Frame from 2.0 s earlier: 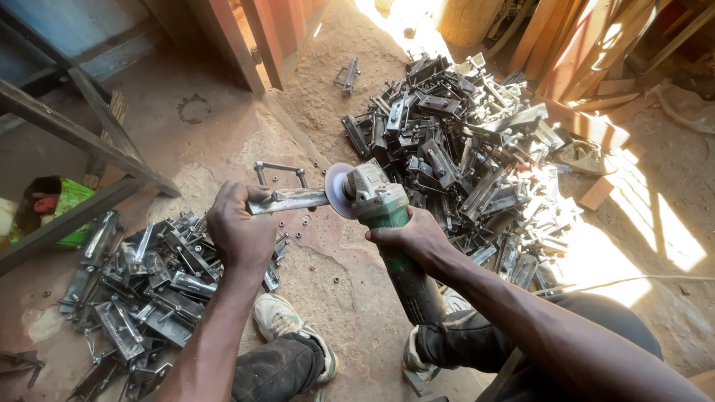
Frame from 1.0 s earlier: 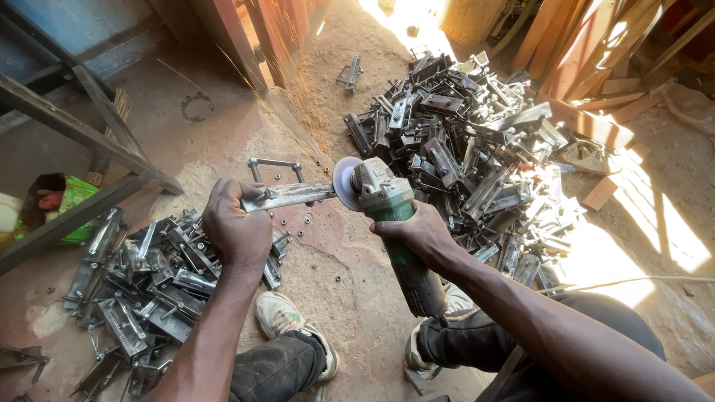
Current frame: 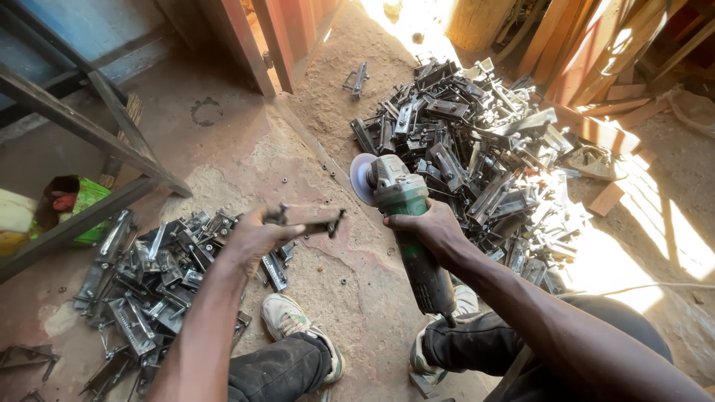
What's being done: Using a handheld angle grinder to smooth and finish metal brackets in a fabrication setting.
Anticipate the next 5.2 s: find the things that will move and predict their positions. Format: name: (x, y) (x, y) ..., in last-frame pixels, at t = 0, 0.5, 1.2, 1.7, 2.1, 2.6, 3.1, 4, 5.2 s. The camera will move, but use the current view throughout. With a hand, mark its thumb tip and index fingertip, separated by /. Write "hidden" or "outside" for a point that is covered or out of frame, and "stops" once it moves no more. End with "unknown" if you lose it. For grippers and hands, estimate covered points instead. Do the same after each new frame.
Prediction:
green angle grinder: (410, 226) (408, 229) (401, 238) (398, 241) (399, 240) (404, 238) (404, 237) stops
steel bracket with bolts: (304, 220) (318, 254) (319, 248) (311, 222) (315, 220) (319, 222) (319, 219) stops
left hand: (304, 230)/(286, 221) (327, 268)/(323, 259) (323, 260)/(328, 250) (309, 230)/(313, 220) (316, 222)/(320, 211) (326, 227)/(329, 218) (324, 224)/(326, 217) (324, 223)/(325, 217) (317, 225)/(321, 217)
right hand: (383, 222)/(401, 218) (375, 228)/(395, 223) (370, 237)/(390, 232) (370, 243)/(388, 234) (369, 244)/(387, 235) (371, 243)/(390, 230) (371, 238)/(390, 227) (371, 240)/(391, 227) (372, 233)/(391, 223)

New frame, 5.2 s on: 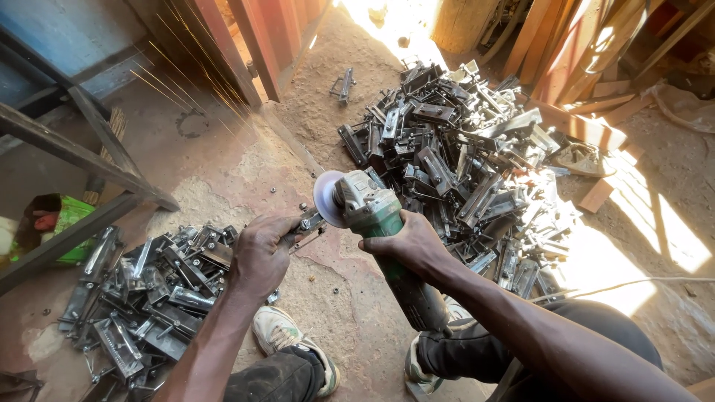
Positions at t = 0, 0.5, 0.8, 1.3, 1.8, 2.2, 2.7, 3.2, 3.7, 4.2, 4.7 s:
green angle grinder: (388, 241) (386, 243) (392, 240) (395, 235) (394, 234) (393, 233) (392, 237) (392, 241) (396, 232) (402, 229) (390, 244)
steel bracket with bolts: (302, 227) (301, 227) (306, 224) (306, 220) (307, 219) (307, 221) (306, 222) (301, 221) (305, 213) (308, 213) (305, 227)
left hand: (301, 237)/(305, 229) (298, 238)/(301, 231) (298, 236)/(301, 230) (294, 234)/(296, 228) (294, 236)/(296, 229) (296, 235)/(299, 229) (295, 233)/(299, 227) (291, 231)/(296, 224) (288, 230)/(292, 222) (294, 225)/(297, 218) (298, 234)/(301, 226)
right hand: (356, 244)/(375, 233) (351, 249)/(370, 236) (361, 242)/(382, 233) (363, 235)/(385, 230) (365, 236)/(386, 230) (364, 234)/(384, 229) (362, 240)/(382, 231) (357, 245)/(377, 235) (367, 233)/(385, 226) (375, 230)/(392, 223) (359, 248)/(378, 237)

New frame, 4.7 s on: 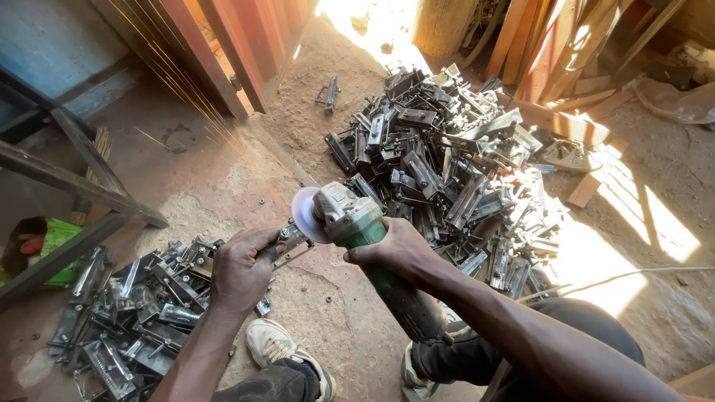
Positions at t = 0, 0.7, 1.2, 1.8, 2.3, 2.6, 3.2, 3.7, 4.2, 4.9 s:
green angle grinder: (372, 252) (398, 223) (468, 178) (465, 176) (453, 191) (436, 200) (382, 244) (383, 246) (381, 248) (397, 271)
steel bracket with bolts: (288, 239) (244, 242) (202, 290) stops
steel bracket with bolts: hidden hidden hidden hidden (364, 247) (329, 225) (283, 217) (288, 220) (294, 223) (308, 232)
left hand: (282, 247)/(284, 239) (246, 257)/(251, 248) (368, 227)/(364, 217) (410, 207)/(414, 193) (382, 265)/(371, 254) (333, 249)/(330, 223) (290, 229)/(278, 213) (289, 231)/(280, 214) (304, 233)/(298, 216) (315, 244)/(308, 225)
right hand: (340, 259)/(360, 246) (359, 234)/(378, 221) (443, 166)/(460, 165) (434, 165)/(453, 165) (420, 177)/(438, 177) (398, 198)/(417, 193) (352, 251)/(368, 235) (351, 253)/(369, 233) (348, 261)/(366, 238) (369, 273)/(387, 256)

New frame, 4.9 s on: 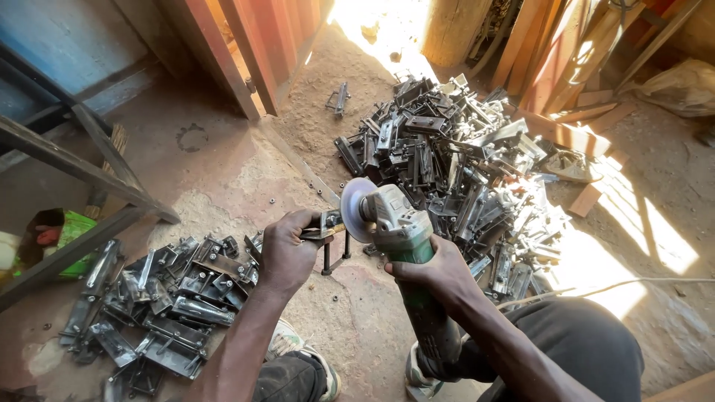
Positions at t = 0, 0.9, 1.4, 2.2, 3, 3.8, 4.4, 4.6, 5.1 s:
green angle grinder: (411, 266) (412, 263) (406, 262) (405, 262) (399, 261) (397, 263) (407, 254) stops
right hand: (385, 267)/(401, 252) (387, 266)/(403, 250) (380, 267)/(397, 250) (383, 264)/(397, 249) (376, 264)/(392, 250) (373, 266)/(392, 252) (381, 252)/(399, 244) (376, 257)/(394, 247) (378, 257)/(395, 248)

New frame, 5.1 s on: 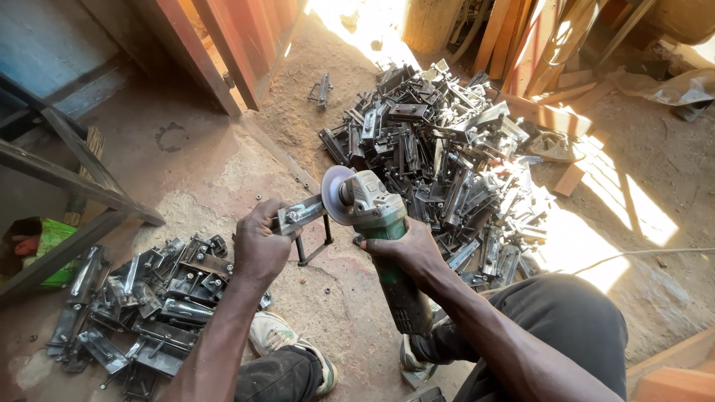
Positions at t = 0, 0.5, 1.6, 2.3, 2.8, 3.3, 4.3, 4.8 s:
green angle grinder: (387, 245) (393, 243) (398, 239) (393, 236) (402, 234) (400, 231) (401, 236) (391, 242)
right hand: (361, 246)/(378, 236) (367, 239)/(385, 232) (371, 232)/(393, 228) (364, 235)/(386, 228) (374, 230)/(393, 227) (375, 229)/(394, 223) (372, 235)/(390, 228) (364, 241)/(381, 231)

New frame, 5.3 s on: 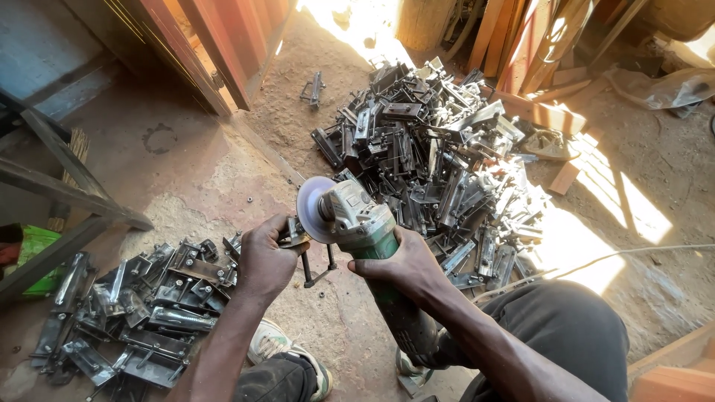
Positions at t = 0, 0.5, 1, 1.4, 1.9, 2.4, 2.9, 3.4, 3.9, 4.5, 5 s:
steel bracket with bolts: (303, 234) (301, 233) (267, 227) (268, 228) (287, 231) (262, 218) (248, 217) (264, 221) (272, 224) stops
left hand: (309, 246)/(303, 227) (304, 248)/(297, 228) (268, 211)/(253, 221) (255, 210)/(239, 217) (277, 218)/(263, 222) (259, 213)/(237, 214) (201, 212)/(204, 220) (252, 209)/(239, 212) (258, 213)/(246, 213) (261, 217)/(248, 220) (263, 216)/(252, 219)

